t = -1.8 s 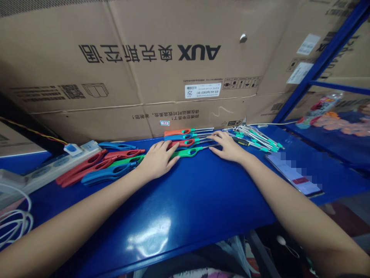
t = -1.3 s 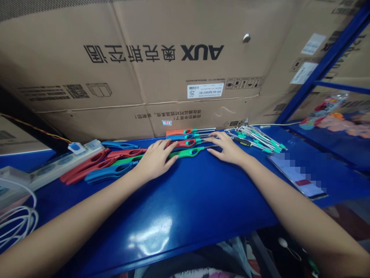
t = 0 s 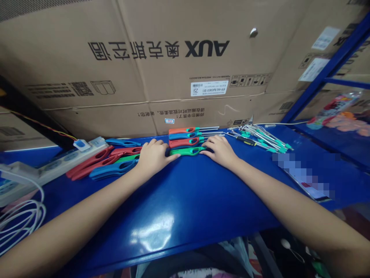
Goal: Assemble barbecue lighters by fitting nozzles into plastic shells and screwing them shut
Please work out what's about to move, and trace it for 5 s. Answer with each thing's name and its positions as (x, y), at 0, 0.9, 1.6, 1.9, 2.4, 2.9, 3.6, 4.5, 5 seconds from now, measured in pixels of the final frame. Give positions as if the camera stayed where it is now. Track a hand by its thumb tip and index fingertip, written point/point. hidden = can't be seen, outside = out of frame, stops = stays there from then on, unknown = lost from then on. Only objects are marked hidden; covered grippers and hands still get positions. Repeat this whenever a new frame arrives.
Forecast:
blue lighter shell half (base): (112, 172) hidden (111, 167) (147, 171) (183, 181) (188, 177) (187, 186) stops
blue lighter shell half (cover): (112, 169) hidden (111, 164) (147, 168) (184, 177) (187, 171) (184, 173) (187, 168) (187, 168)
left hand: (179, 155)/(167, 152) (135, 171)/(132, 157) (121, 167)/(118, 164) (150, 178)/(148, 168) (176, 187)/(180, 174) (173, 183)/(176, 166) (176, 188)/(182, 179) (179, 195)/(187, 180) (177, 193)/(183, 182)
right hand: (200, 152)/(202, 148) (205, 149)/(210, 154) (203, 162)/(212, 164) (198, 169)/(197, 163) (198, 186)/(203, 182) (200, 167)/(206, 170) (201, 180)/(200, 177) (247, 134)/(247, 127) (260, 139)/(260, 137)

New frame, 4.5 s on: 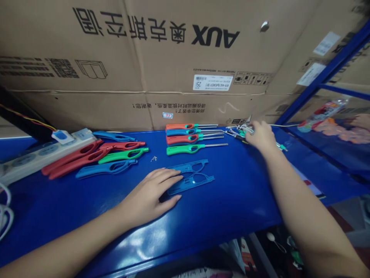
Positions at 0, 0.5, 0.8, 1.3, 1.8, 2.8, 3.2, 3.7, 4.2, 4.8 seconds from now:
blue lighter shell half (base): (188, 184) (187, 184) (187, 183) (187, 183) (187, 183) (178, 184) stops
metal nozzle with wires and green collar: hidden hidden hidden hidden hidden (218, 138) (202, 162) (201, 163) (202, 175) (202, 179)
left hand: (179, 196)/(187, 179) (176, 194)/(182, 181) (176, 192)/(181, 180) (175, 193)/(180, 180) (175, 192)/(180, 179) (162, 193)/(169, 183) (162, 195)/(168, 186) (167, 187)/(168, 167) (168, 187)/(175, 172) (167, 187)/(177, 180)
right hand: (246, 134)/(246, 126) (257, 139)/(256, 137) (259, 132)/(260, 130) (258, 137)/(258, 136) (254, 140)/(257, 141) (220, 142)/(220, 142) (205, 166)/(192, 165) (198, 170)/(191, 163) (197, 178)/(193, 180) (200, 185)/(197, 185)

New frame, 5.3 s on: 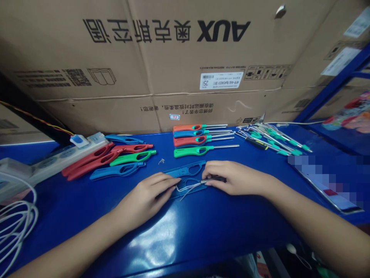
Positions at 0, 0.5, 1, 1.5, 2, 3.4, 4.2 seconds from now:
left hand: (174, 189)/(184, 182) (177, 191)/(185, 186) (177, 191)/(186, 186) (178, 191)/(185, 186) (180, 190)/(188, 186) (177, 198)/(185, 182) (178, 200)/(188, 195)
right hand: (207, 184)/(206, 184) (211, 187)/(212, 187) (213, 191)/(218, 188) (208, 187)/(214, 186) (207, 186)/(214, 185) (200, 191)/(199, 191) (206, 186)/(207, 185)

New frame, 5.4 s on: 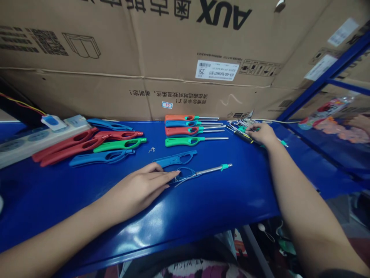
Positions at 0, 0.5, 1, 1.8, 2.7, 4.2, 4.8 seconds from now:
blue lighter shell half (base): (180, 177) (180, 176) (179, 178) (172, 181) (170, 183) (178, 179) (179, 178)
small green plastic trigger: hidden (230, 130) (198, 159) (180, 177) stops
left hand: (165, 185)/(181, 173) (165, 186)/(179, 174) (168, 186)/(175, 175) (171, 190)/(177, 178) (171, 190)/(177, 178) (168, 189)/(179, 177) (167, 188)/(177, 178)
right hand: (245, 132)/(246, 132) (233, 131)/(237, 132) (202, 163)/(204, 163) (189, 176)/(187, 178) (188, 180)/(188, 181) (251, 129)/(248, 127) (260, 130)/(258, 129)

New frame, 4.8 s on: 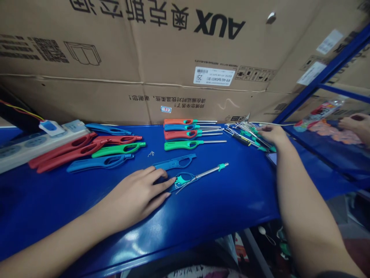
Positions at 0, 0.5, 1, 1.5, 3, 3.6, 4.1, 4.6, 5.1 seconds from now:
clear lighter gas tank: hidden hidden hidden (174, 150) (170, 185) (170, 186) (170, 187) (169, 190) (170, 191)
left hand: (167, 192)/(177, 182) (166, 192)/(176, 182) (165, 192)/(177, 183) (171, 174)/(177, 167) (174, 189)/(174, 187) (174, 189)/(174, 187) (175, 190)/(175, 189) (176, 192)/(175, 193) (177, 192)/(177, 193)

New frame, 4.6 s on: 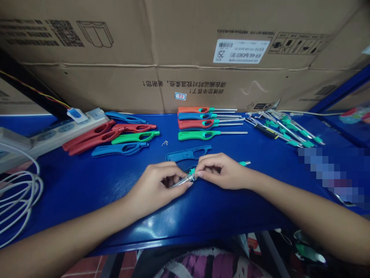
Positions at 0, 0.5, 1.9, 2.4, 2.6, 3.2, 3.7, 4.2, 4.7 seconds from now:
blue lighter shell half (base): (190, 171) (190, 171) (186, 178) (184, 179) (184, 180) (181, 180) (181, 180) (181, 182) (185, 178)
metal nozzle with wires and green collar: (230, 166) (230, 166) (230, 166) (230, 166) (230, 166) (230, 166) (230, 166) (223, 171) (216, 176)
clear lighter gas tank: (183, 181) (184, 182) (177, 181) (174, 185) (173, 186) (172, 187) (173, 188) (171, 187) (172, 185)
left hand: (190, 183)/(189, 183) (191, 183)/(191, 184) (186, 186)/(188, 174) (181, 192)/(178, 185) (180, 187)/(179, 186) (180, 188)/(180, 187) (179, 189)/(179, 188) (179, 192)/(179, 185) (175, 188)/(178, 181)
right hand: (196, 175)/(197, 180) (195, 177)/(196, 181) (196, 173)/(197, 175) (198, 170)/(198, 174) (198, 170)/(198, 174) (204, 196)/(185, 188) (205, 199)/(184, 189) (209, 190)/(188, 179) (209, 178)/(207, 180)

